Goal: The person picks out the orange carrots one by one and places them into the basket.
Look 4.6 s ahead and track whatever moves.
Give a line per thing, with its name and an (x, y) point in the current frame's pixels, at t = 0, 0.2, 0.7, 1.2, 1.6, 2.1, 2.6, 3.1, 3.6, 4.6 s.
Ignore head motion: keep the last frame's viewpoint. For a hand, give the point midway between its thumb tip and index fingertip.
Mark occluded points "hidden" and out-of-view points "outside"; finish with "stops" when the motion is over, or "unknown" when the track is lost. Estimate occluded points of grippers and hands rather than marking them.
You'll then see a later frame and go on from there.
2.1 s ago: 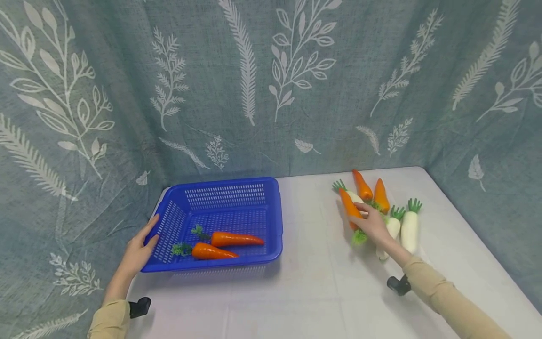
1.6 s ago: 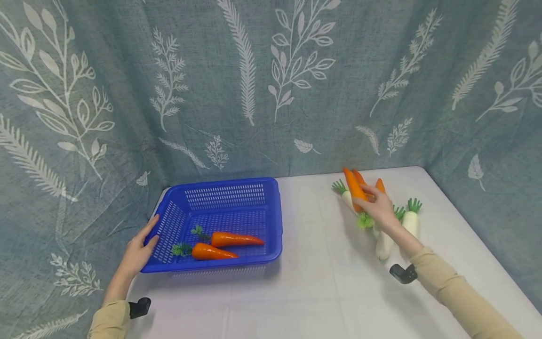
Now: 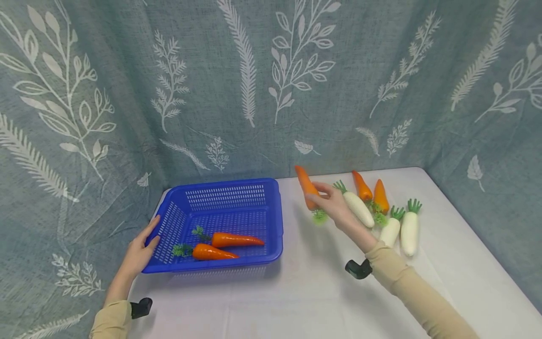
orange carrot with green leaves: (308, 189) (302, 189) (282, 193) (266, 200) (257, 206) (247, 210) (246, 215) (242, 227) stops
right hand: (298, 188) (291, 189) (272, 192) (257, 198) (248, 204) (239, 209) (236, 212) (233, 216) stops

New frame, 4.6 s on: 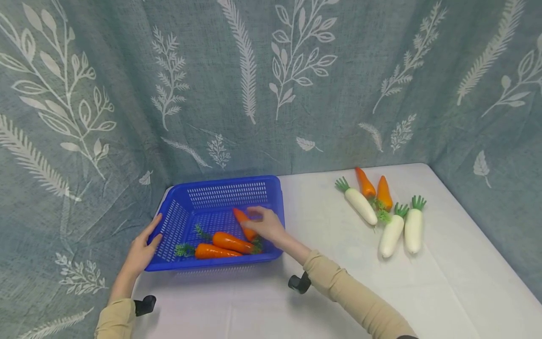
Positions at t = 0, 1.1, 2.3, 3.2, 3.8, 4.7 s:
right hand: (235, 215) (265, 205) (318, 193) (354, 178) (356, 180) (348, 186)

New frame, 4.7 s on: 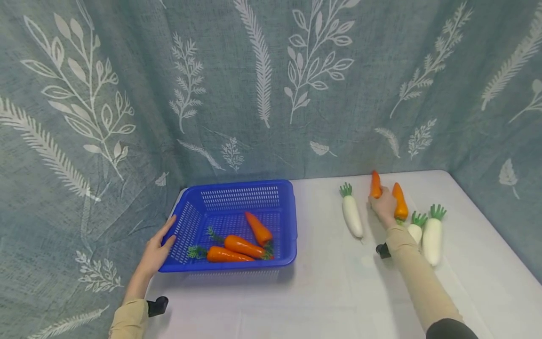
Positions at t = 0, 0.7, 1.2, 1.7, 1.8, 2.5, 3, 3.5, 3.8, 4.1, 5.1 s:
orange carrot with green leaves: (376, 186) (377, 183) (373, 183) (366, 180) (365, 179) (354, 182) (335, 182) (316, 181) (309, 181) (298, 184) (268, 195)
right hand: (363, 191) (365, 189) (361, 188) (355, 185) (355, 184) (345, 187) (326, 186) (309, 187) (301, 187) (291, 188) (261, 200)

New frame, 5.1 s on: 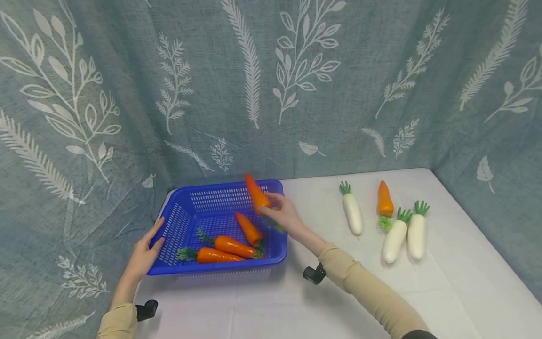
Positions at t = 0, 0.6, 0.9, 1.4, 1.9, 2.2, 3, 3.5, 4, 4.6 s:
orange carrot with green leaves: (257, 195) (251, 210) (253, 216) (254, 220) stops
right hand: (251, 200) (243, 210) (246, 218) (248, 224) (247, 221) (245, 217) (240, 215) (243, 211) (257, 209) (277, 205)

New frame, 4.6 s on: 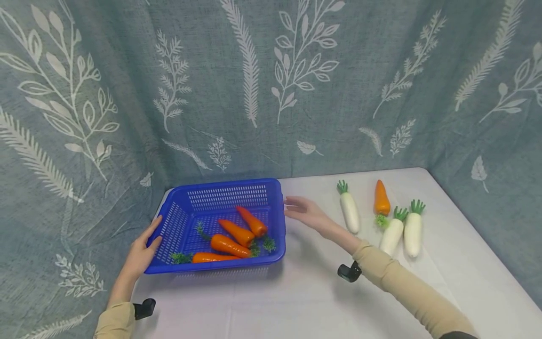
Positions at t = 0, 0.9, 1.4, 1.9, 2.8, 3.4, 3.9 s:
right hand: (275, 204) (320, 201) (341, 194) (361, 188) (371, 193) (366, 198) (364, 199)

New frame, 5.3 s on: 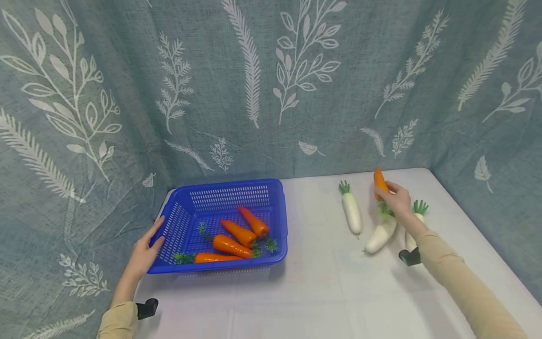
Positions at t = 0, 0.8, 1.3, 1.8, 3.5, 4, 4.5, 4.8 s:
orange carrot with green leaves: (381, 186) (379, 184) (363, 184) (344, 182) (278, 191) (264, 199) (256, 206) (251, 209)
right hand: (368, 185) (365, 182) (351, 183) (332, 181) (269, 192) (257, 198) (247, 205) (242, 209)

